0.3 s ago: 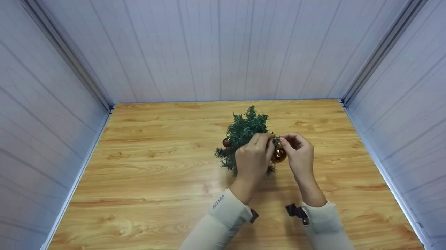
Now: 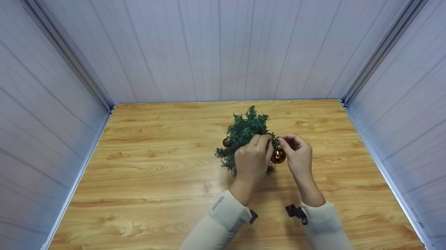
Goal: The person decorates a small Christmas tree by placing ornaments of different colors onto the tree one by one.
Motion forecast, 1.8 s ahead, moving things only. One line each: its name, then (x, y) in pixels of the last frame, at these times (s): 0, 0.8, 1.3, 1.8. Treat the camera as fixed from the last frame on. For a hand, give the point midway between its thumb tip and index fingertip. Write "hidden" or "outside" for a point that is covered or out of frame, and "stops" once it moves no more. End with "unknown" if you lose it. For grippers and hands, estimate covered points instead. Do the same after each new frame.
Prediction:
small green Christmas tree: (247, 138) (248, 138) (250, 143) (252, 145)
left hand: (267, 137) (258, 148) (215, 149) (221, 163)
right hand: (277, 137) (278, 145) (270, 176) (264, 177)

